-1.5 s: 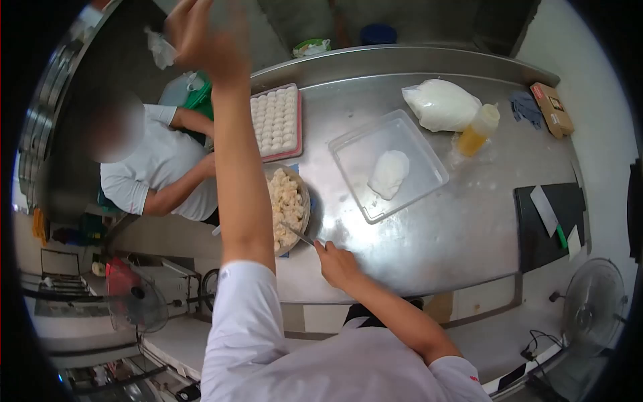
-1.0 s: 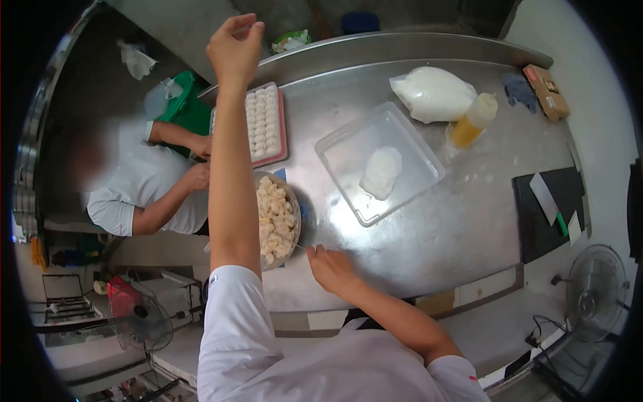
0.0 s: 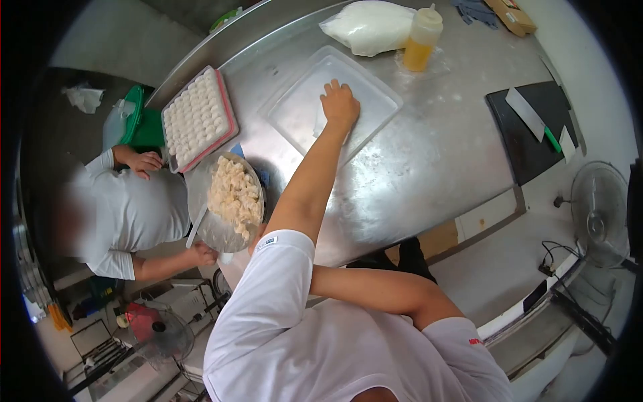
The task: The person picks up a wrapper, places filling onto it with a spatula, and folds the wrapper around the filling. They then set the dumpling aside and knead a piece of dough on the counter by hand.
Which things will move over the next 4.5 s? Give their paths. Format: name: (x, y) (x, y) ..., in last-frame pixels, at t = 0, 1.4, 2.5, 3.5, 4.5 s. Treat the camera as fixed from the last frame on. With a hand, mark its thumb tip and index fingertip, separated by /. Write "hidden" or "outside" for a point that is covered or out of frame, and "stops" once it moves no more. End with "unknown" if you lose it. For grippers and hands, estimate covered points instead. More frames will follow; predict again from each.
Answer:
stack of white dumpling wrappers: (327, 123) (360, 132) (488, 225) (484, 219) (467, 215)
left hand: (355, 100)/(343, 88) (316, 97)/(333, 91) (489, 223)/(485, 222) (486, 212)/(480, 211) (485, 238)/(483, 237)
right hand: (269, 271)/(261, 263) (437, 142)/(377, 116) (501, 238)/(491, 218) (496, 238)/(489, 222) (472, 241)/(484, 238)

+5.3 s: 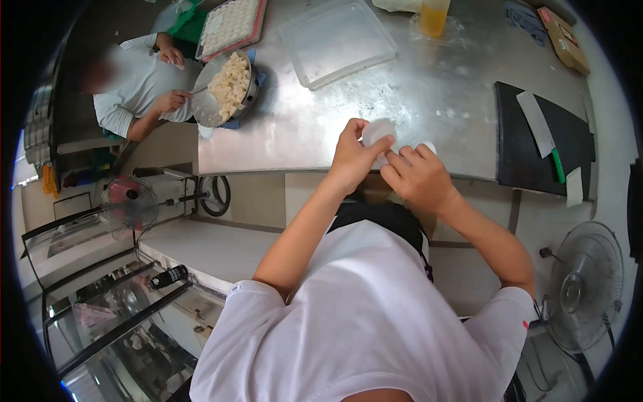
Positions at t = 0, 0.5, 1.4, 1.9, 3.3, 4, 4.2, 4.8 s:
stack of white dumpling wrappers: (427, 150) (407, 148) (409, 140) (404, 140) (391, 107) (369, 113) (312, 137) (205, 150)
thin round dumpling wrapper: (379, 135) (393, 120) (386, 127) (385, 127) (365, 120) (273, 111) (213, 144) (194, 179)
left hand: (390, 132)/(375, 127) (392, 131)/(383, 128) (384, 131)/(372, 128) (382, 128)/(371, 121) (355, 117)/(350, 126) (244, 116)/(254, 112) (200, 150)/(204, 143) (180, 187)/(183, 177)
right hand: (395, 169)/(399, 169) (404, 150)/(408, 121) (400, 132)/(400, 121) (394, 130)/(394, 123) (396, 120)/(390, 113) (393, 105)/(374, 95) (318, 118)/(306, 122) (216, 146)/(235, 138)

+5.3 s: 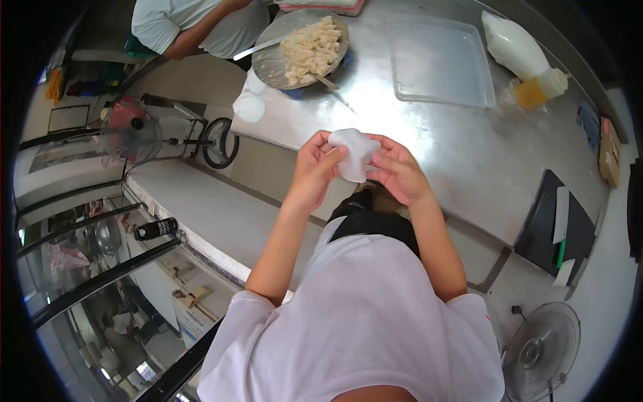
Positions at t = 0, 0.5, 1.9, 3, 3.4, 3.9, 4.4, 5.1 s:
thin round dumpling wrapper: (354, 153) (438, 182) (340, 136) (314, 138) (291, 134) (293, 125) (293, 121) (290, 116)
flat metal spatula: (327, 82) (327, 82) (327, 82) (309, 72) (340, 27) (344, 44) (353, 31) (336, 54)
left hand: (343, 144)/(342, 139) (401, 165)/(406, 149) (313, 125)/(341, 115) (288, 131)/(316, 119) (269, 130)/(292, 116) (273, 116)/(294, 106) (275, 112)/(295, 102) (272, 107)/(292, 98)
right hand: (374, 152)/(363, 135) (460, 191)/(450, 159) (376, 117)/(359, 113) (317, 86)/(317, 83) (347, 31)/(355, 22) (364, 43)/(363, 43) (373, 35)/(369, 33) (358, 51)/(355, 50)

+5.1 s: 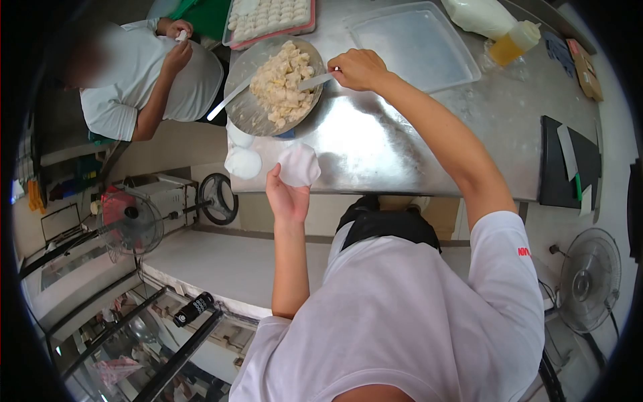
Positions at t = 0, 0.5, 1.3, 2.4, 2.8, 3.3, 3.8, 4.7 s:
thin round dumpling wrapper: (298, 165) (291, 165) (278, 172) (287, 157) (310, 171) (344, 181) (451, 213) (509, 218)
flat metal spatula: (318, 80) (316, 80) (295, 103) (307, 139) (314, 104) (375, 150) (510, 248) (561, 261)
left hand: (276, 162)/(291, 145) (271, 163)/(285, 147) (259, 172)/(270, 155) (262, 166)/(272, 143) (285, 176)/(299, 153) (308, 174)/(339, 155) (427, 198)/(455, 182) (492, 219)/(511, 190)
right hand: (339, 70)/(334, 70) (338, 66)/(336, 68) (316, 87)/(313, 87) (343, 126)/(328, 123) (345, 103)/(333, 96) (419, 119)/(411, 114) (527, 218)/(528, 210) (560, 244)/(563, 237)

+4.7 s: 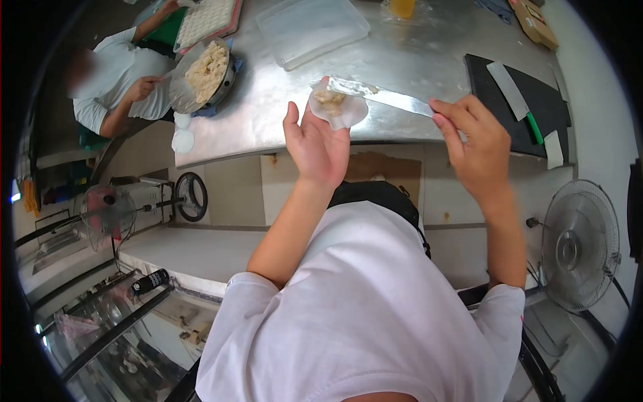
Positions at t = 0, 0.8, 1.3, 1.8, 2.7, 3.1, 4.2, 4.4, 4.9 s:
thin round dumpling wrapper: (338, 104) (323, 92) (298, 92) (258, 117) (211, 163) (212, 158) (215, 144) (215, 143) (220, 146)
flat metal spatula: (387, 97) (364, 105) (319, 106) (273, 68) (219, 40) (228, 64) (224, 66) (221, 59) (213, 69)
left hand: (290, 99)/(331, 76) (285, 92)/(318, 68) (259, 99)/(289, 73) (225, 123)/(249, 99) (182, 171)/(201, 147) unknown
right hand: (437, 116)/(435, 104) (408, 146)/(396, 127) (367, 133)/(355, 118) (330, 86)/(314, 77) (221, 55)/(221, 54) (247, 50)/(249, 48) (239, 56)/(242, 58) (236, 44)/(236, 46) (213, 68)/(214, 70)

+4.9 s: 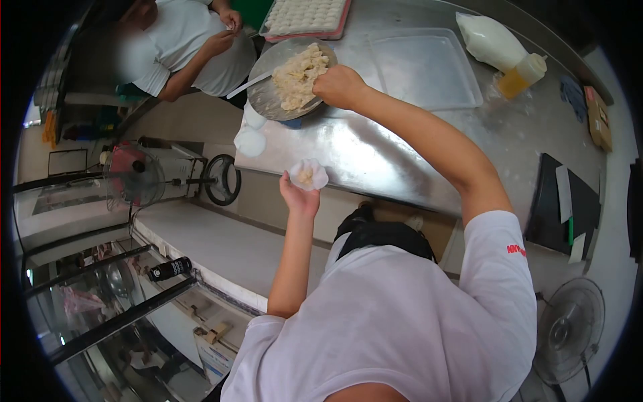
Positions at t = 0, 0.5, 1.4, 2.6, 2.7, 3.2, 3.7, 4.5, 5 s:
thin round dumpling wrapper: (307, 175) (305, 143) (307, 145) (313, 134) (317, 134) (319, 136) (305, 166) (434, 226) (464, 291)
flat metal spatula: (326, 88) (315, 99) (311, 84) (324, 114) (323, 117) (319, 104) hidden hidden hidden
left hand: (284, 169)/(302, 156) (283, 138)/(298, 128) (284, 139)/(302, 129) (281, 131)/(309, 116) (282, 130)/(314, 116) (283, 129)/(320, 117) (279, 160)/(303, 147) (417, 223)/(441, 204) (447, 307)/(475, 281)
right hand: (329, 88)/(328, 91) (336, 86)/(336, 89) (329, 84)/(334, 85) (360, 102)/(349, 101) (360, 99)/(348, 101) (363, 84)/(353, 84) (306, 91)/(309, 93) (446, 243)/(446, 240) (471, 305)/(474, 306)

